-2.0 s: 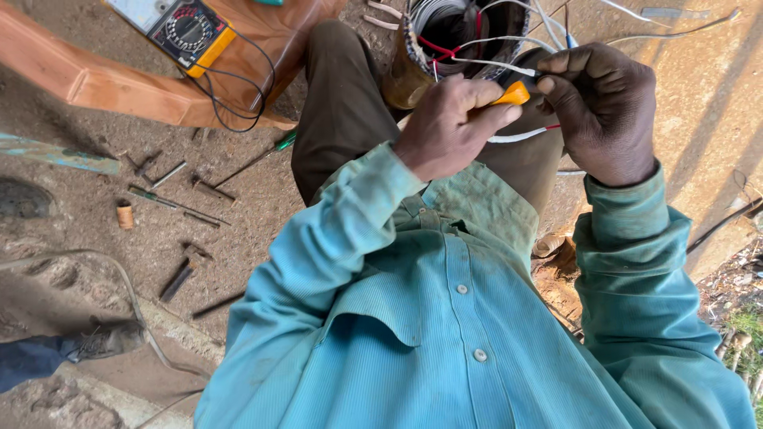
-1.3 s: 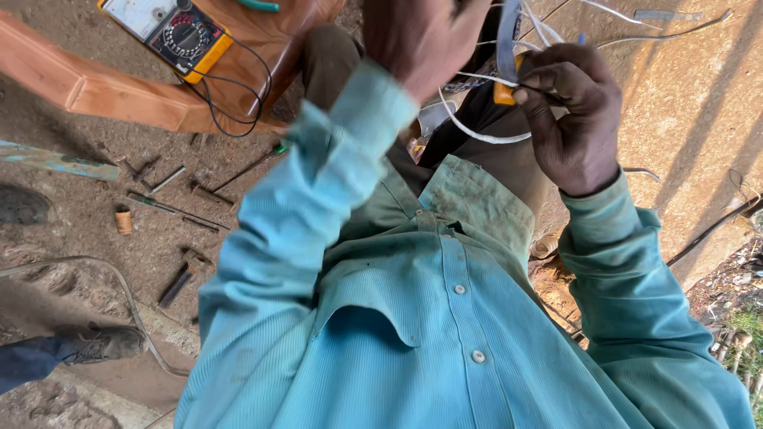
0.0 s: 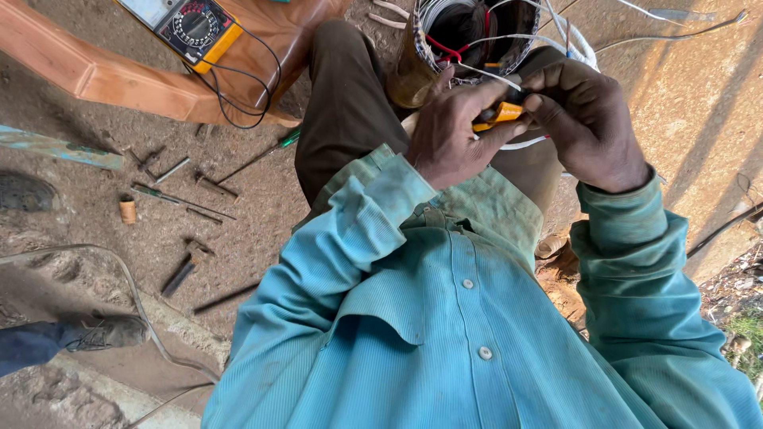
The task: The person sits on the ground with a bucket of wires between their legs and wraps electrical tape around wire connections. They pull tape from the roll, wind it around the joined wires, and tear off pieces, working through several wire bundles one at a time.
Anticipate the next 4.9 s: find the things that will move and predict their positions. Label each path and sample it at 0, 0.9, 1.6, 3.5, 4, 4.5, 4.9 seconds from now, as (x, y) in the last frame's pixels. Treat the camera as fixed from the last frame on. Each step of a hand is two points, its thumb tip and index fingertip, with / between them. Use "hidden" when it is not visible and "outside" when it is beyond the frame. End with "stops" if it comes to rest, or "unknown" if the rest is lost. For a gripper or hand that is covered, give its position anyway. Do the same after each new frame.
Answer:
black tape strip with yellow backing: (502, 114) (500, 101) hidden (500, 47) (495, 32) (491, 75) (488, 102)
bundle of joined wires: (531, 93) (530, 75) (531, 72) (523, 76) (522, 79) (521, 78) (517, 81)
left hand: (521, 126)/(503, 90) (518, 112)/(497, 75) unknown
right hand: (535, 102)/(528, 94) (531, 82)/(521, 76) (529, 70)/(532, 72) (524, 79)/(528, 73) (527, 83)/(532, 85) (516, 79)/(525, 78) (523, 92)/(512, 87)

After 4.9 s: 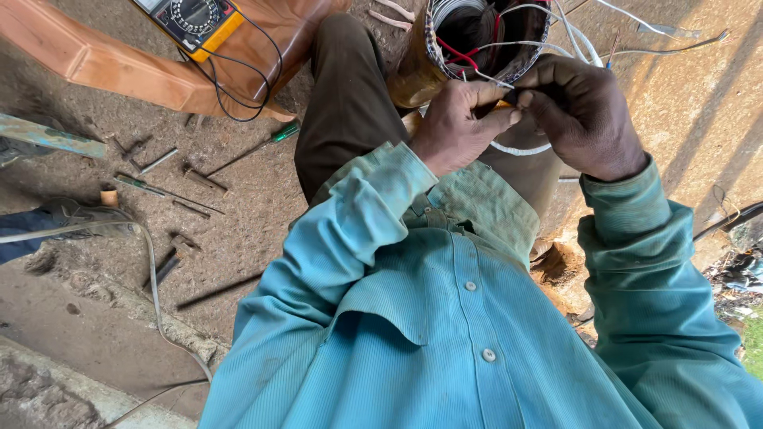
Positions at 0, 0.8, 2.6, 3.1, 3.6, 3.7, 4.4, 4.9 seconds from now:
black tape strip with yellow backing: (495, 107) (512, 56) hidden hidden hidden hidden hidden hidden
white tape roll: hidden hidden hidden hidden outside outside (514, 160) (495, 169)
bundle of joined wires: (525, 88) (523, 87) (531, 89) (535, 124) (533, 113) (530, 108) (566, 134) (566, 134)
left hand: (521, 111)/(519, 101) (523, 7)/(512, 6) outside unknown
right hand: (530, 99)/(520, 94) (522, 93)/(527, 98) (528, 92)/(534, 97) (533, 125)/(537, 123) (518, 123)/(536, 97) (513, 120)/(532, 92) (541, 174)/(537, 152) (514, 180)/(527, 178)

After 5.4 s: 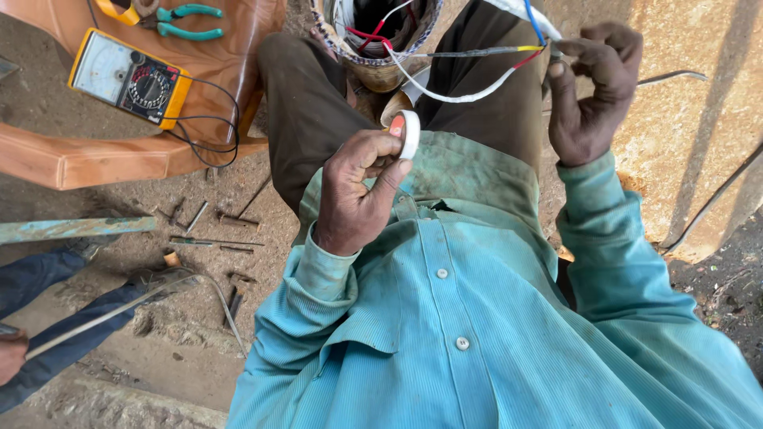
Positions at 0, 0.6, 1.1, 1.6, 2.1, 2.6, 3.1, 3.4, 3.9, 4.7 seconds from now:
white tape roll: (405, 135) (416, 133) (409, 132) (329, 22) outside outside outside outside (429, 50) (450, 54)
bundle of joined wires: (519, 50) (519, 42) (530, 46) outside (479, 19) (485, 51) (486, 47) (489, 31) (465, 30) (455, 46)
left hand: (410, 163)/(407, 150) (424, 157)/(419, 145) (418, 154)/(411, 146) (376, 57)/(346, 44) unknown
right hand: (551, 64)/(554, 54) (534, 50)/(550, 38) (547, 63)/(570, 57) outside (509, 18)/(529, 22) (484, 67)/(515, 56) (511, 51)/(524, 57) (513, 32)/(527, 38) (483, 44)/(495, 22) (464, 60)/(464, 38)

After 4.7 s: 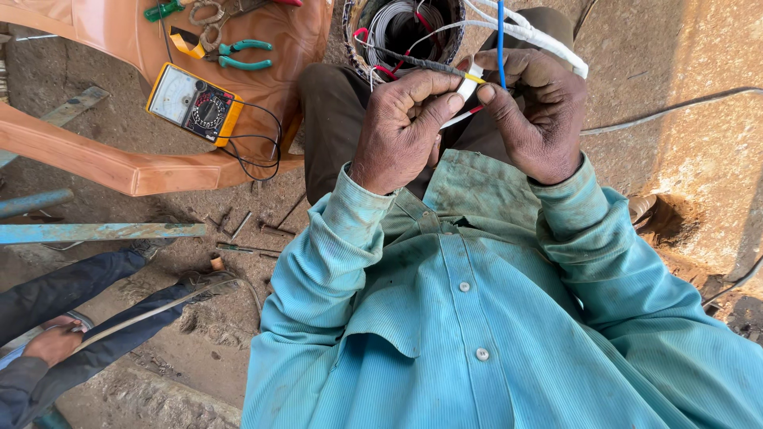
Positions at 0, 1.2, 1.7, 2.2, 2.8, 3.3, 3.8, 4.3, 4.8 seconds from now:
white tape roll: (469, 83) (461, 22) (463, 25) (454, 74) (444, 76) (443, 65) (419, 3) (434, 46) (419, 78)
bundle of joined wires: (475, 76) (498, 51) (505, 36) (499, 35) (489, 33) (469, 53) (464, 49) (480, 29) (454, 50)
left hand: (459, 98)/(468, 88) (481, 35)/(468, 55) (480, 76)/(459, 36) (467, 61)/(443, 59) (443, 21)/(432, 40) (453, 7)/(438, 43) (446, 26)/(426, 46) (444, 83)/(433, 52) (403, 34)/(405, 53)
right hand: (482, 89)/(482, 68) (478, 69)/(503, 69) (485, 57)/(483, 57) (486, 47)/(489, 58) (468, 48)/(478, 46) (455, 57)/(460, 43) (451, 62)/(452, 52) (457, 48)/(451, 50) (445, 65)/(441, 50)

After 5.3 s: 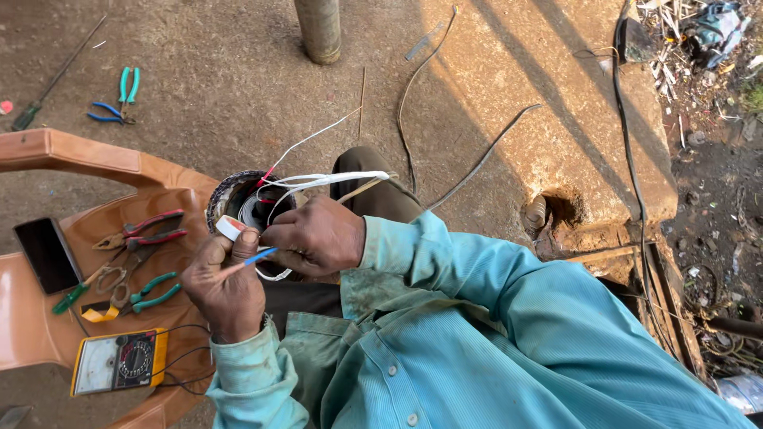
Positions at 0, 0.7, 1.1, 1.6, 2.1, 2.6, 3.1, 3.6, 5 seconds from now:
white tape roll: (231, 229) (233, 235) (283, 253) (260, 224) (243, 246) (282, 232) (248, 191) (282, 227) (302, 197)
bundle of joined wires: (272, 238) (278, 235) (274, 221) (281, 239) (279, 223) (289, 221) (292, 199) (296, 188) (289, 192)
left hand: (252, 231)/(253, 236) (259, 241)/(246, 233) (260, 245)/(263, 249) (257, 221)/(268, 231) (274, 260)/(258, 246) (256, 215)/(268, 236) (268, 197)/(271, 196) (290, 224)/(282, 217) (281, 168)/(298, 174)
right hand: (280, 254)/(264, 242) (279, 259)/(268, 245) (284, 242)/(276, 229) (287, 251)/(271, 236) (279, 240)/(278, 239) (290, 230)/(280, 220) (283, 215)/(282, 203) (288, 197)/(307, 200) (281, 198)/(280, 185)

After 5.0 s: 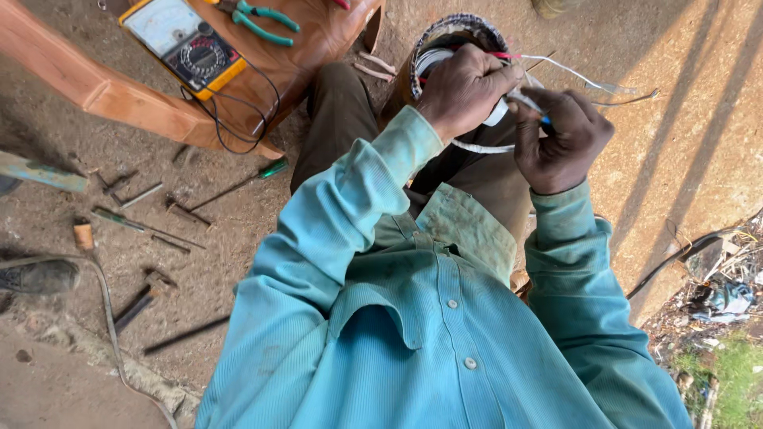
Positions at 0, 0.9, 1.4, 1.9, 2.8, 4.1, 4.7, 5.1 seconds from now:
white tape roll: (495, 111) (495, 81) (496, 60) (484, 109) (488, 86) (492, 76) (483, 83) (491, 44)
bundle of joined wires: (527, 102) (512, 96) (523, 104) (513, 92) (512, 95) (511, 75) stops
left hand: (522, 72)/(514, 90) (507, 57)/(487, 78) (514, 82)/(502, 71) (502, 96)/(491, 96) (502, 102)/(494, 98) (500, 41)/(481, 69) (510, 44)/(492, 68) (500, 77)/(499, 58)
right hand: (517, 100)/(527, 90) (508, 94)/(510, 92) (513, 107)/(522, 110) (513, 88)/(517, 102) (510, 85)/(511, 99) (513, 66)/(516, 69) (503, 66)/(505, 66) (515, 66)/(508, 74)

